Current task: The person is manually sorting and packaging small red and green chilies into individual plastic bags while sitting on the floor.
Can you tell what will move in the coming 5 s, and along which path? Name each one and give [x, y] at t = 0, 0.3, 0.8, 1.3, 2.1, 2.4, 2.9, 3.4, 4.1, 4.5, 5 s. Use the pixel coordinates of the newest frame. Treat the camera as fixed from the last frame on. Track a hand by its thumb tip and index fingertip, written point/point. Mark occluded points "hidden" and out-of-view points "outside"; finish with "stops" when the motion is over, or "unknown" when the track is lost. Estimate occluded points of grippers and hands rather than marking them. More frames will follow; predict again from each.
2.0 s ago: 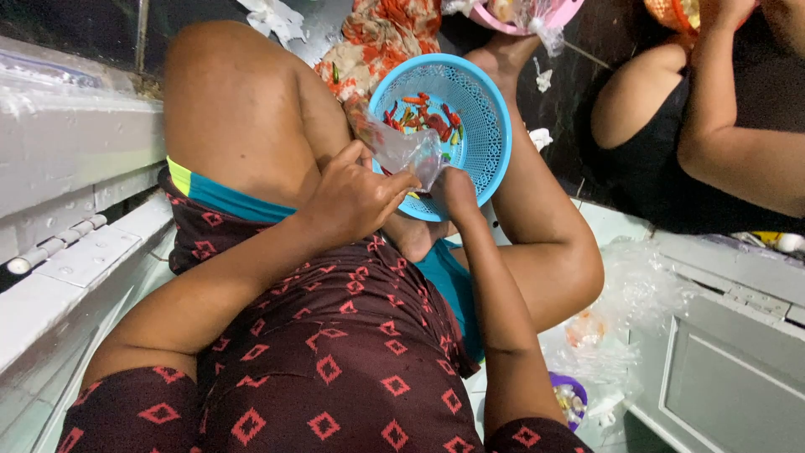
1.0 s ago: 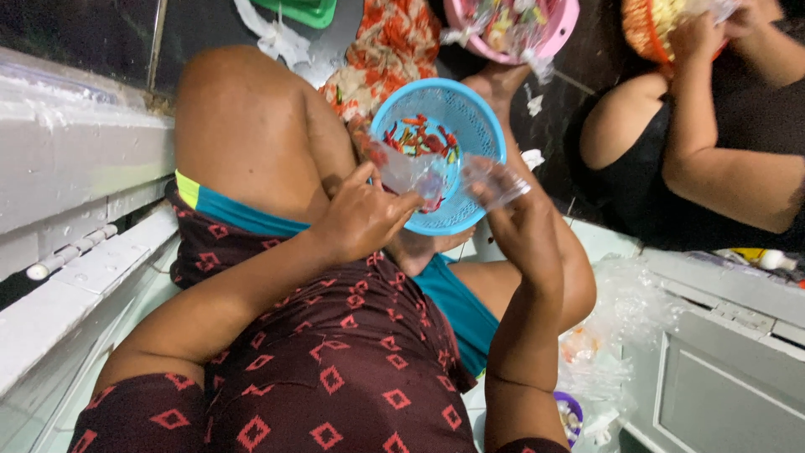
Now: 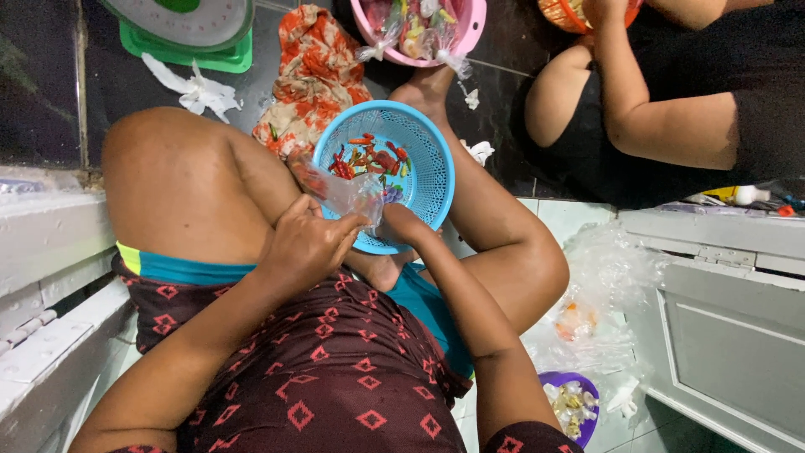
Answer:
left hand: [355, 230]/[362, 225] [355, 229]/[361, 226] [359, 229]/[363, 227] [353, 227]/[352, 230] [349, 220]/[349, 222] [346, 221]/[348, 221] [352, 221]/[356, 221] [354, 227]/[356, 227] [343, 225]/[345, 225] [347, 220]/[350, 221] [345, 218]/[351, 216]
right hand: [376, 232]/[385, 226] [390, 217]/[398, 217] [385, 210]/[392, 197] [380, 206]/[380, 194] [373, 213]/[374, 207] [371, 205]/[373, 208] [425, 192]/[430, 178] [376, 204]/[386, 190] [399, 213]/[402, 216] [377, 223]/[376, 221] [365, 200]/[368, 200]

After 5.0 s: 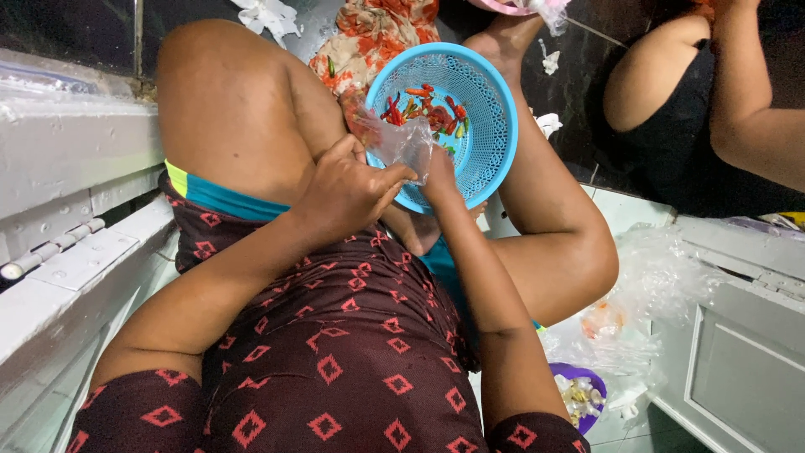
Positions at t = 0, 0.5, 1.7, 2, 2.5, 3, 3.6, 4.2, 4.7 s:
small red and green chilies: [424, 112] [424, 112] [424, 112] [424, 112] [415, 116] [415, 157] [483, 165] [454, 156] [465, 162]
left hand: [398, 177]/[406, 177] [396, 182]/[401, 179] [407, 189]/[404, 194] [401, 187]/[395, 193] [395, 178]/[395, 186] [402, 192]/[407, 195] stops
right hand: [411, 158]/[413, 159] [423, 156]/[425, 165] [425, 173]/[424, 136] [458, 132]/[463, 125] [426, 152]/[431, 149] [391, 136]/[396, 142] [464, 181]/[469, 161] [447, 167]/[469, 146] [455, 172]/[468, 148]

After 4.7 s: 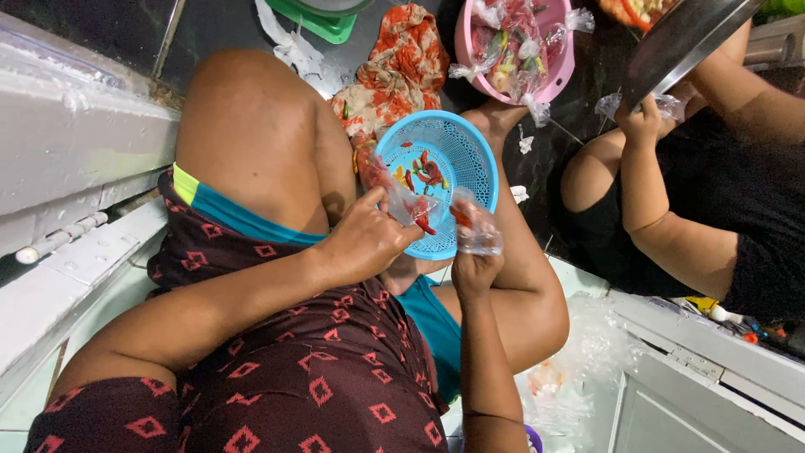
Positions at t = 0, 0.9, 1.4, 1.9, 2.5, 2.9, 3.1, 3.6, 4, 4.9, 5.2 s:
clear plastic bag of chilies: [392, 190] [383, 184] [392, 185] [397, 188] [404, 184] [407, 182] [406, 184] [389, 181] [396, 176] [408, 172] [420, 163]
small red and green chilies: [462, 218] [408, 176] [408, 176] [410, 204] [412, 229] [473, 209] [458, 210] [425, 211] [427, 219] [398, 219] [409, 217]
left hand: [403, 233]/[409, 240] [404, 239]/[413, 240] [409, 232]/[418, 230] [401, 234]/[410, 234] [411, 221]/[425, 222] [416, 219]/[430, 223] [412, 219]/[428, 224] [410, 224]/[419, 230] [406, 214]/[414, 217] [404, 205]/[415, 204] [405, 194]/[418, 192]
right hand: [453, 225]/[467, 206] [358, 116]/[365, 116] [423, 140]/[430, 132] [410, 203]/[412, 214] [402, 223]/[404, 224] [462, 224]/[465, 219] [464, 223]/[467, 226] [431, 200]/[439, 209] [457, 188]/[459, 182] [399, 226]/[403, 228] [450, 211]/[452, 205]

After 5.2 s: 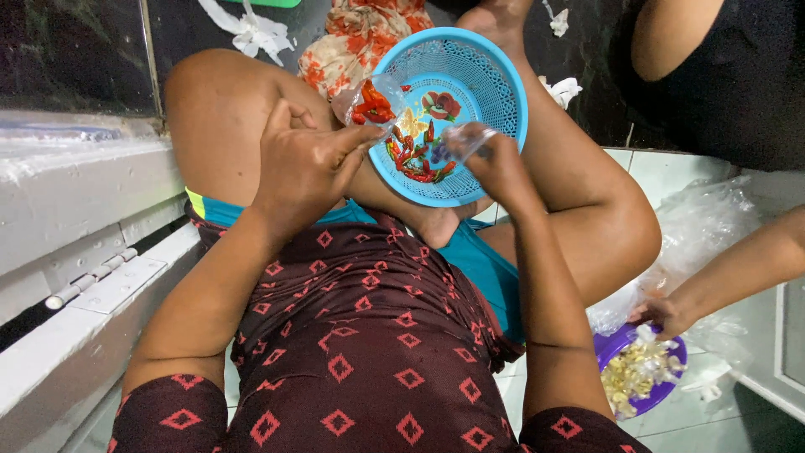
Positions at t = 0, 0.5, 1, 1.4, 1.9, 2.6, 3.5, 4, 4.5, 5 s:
clear plastic bag of chilies: [366, 106] [363, 125] [353, 120] [346, 132] [344, 122] [351, 125] [366, 127] [363, 126] [344, 130] [351, 128]
small red and green chilies: [418, 157] [418, 157] [418, 157] [418, 157] [418, 157] [418, 157] [423, 166] [448, 135] [373, 142] [384, 134]
left hand: [363, 146]/[375, 140] [374, 159]/[385, 156] [354, 157]/[366, 154] [349, 166]/[360, 163] [346, 159]/[356, 154] [359, 160]/[370, 157] [379, 162]/[389, 161] [386, 159]/[397, 158] [386, 168]/[393, 170] [388, 168]/[393, 175]
right hand: [445, 145]/[449, 137] [387, 133]/[389, 130] [443, 144]/[432, 115] [440, 126]/[448, 123] [408, 126]/[409, 119] [415, 127]/[422, 124] [420, 160]/[423, 164] [448, 151]/[455, 136] [396, 139]/[393, 137] [412, 143]/[402, 140]

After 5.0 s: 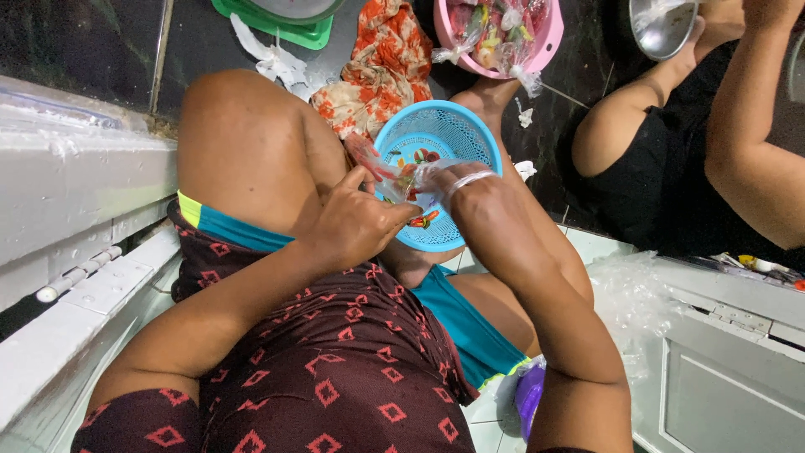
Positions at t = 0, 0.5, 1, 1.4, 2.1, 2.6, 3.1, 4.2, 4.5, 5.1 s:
clear plastic bag of chilies: [381, 170] [384, 171] [393, 168] [392, 161] [398, 163] [391, 163] [392, 163] [396, 172] [396, 175] [386, 168]
small red and green chilies: [409, 180] [424, 214] [424, 214] [424, 214] [424, 214] [407, 211] hidden [423, 215] stops
left hand: [408, 209]/[411, 216] [409, 210]/[418, 212] [400, 200]/[410, 201] [402, 196]/[416, 194] [399, 197]/[414, 196] [395, 197]/[409, 196] [389, 201]/[402, 197] [408, 209]/[416, 210] [416, 213]/[420, 216] [404, 205]/[409, 207]
right hand: [436, 192]/[426, 188] [441, 179]/[438, 155] [397, 179]/[390, 154] [414, 221]/[417, 224] [412, 184]/[407, 177] [394, 200]/[398, 203] [391, 204]/[393, 201] [441, 203]/[445, 194] [451, 201]/[445, 195] [444, 192]/[446, 181]

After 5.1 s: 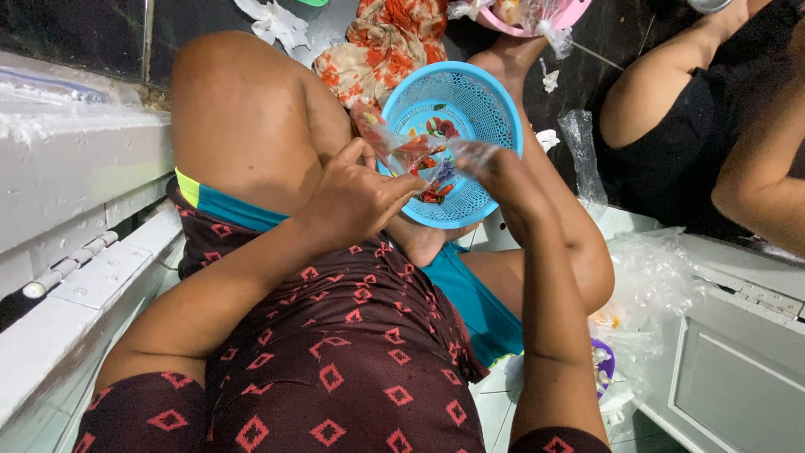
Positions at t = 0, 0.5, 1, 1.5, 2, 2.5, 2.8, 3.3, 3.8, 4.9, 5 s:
clear plastic bag of chilies: [395, 143] [405, 144] [408, 143] [407, 144] [391, 142] [401, 139] [400, 138] [411, 131] [413, 137] stops
right hand: [459, 167]/[461, 154] [416, 200]/[424, 202] [449, 183]/[446, 176] [453, 165]/[453, 170] [439, 165]/[441, 164] [487, 148]/[478, 139] [460, 125]/[457, 113] [439, 160]/[442, 157] [405, 152]/[401, 143] [430, 206]/[432, 207] [429, 208]/[432, 207]

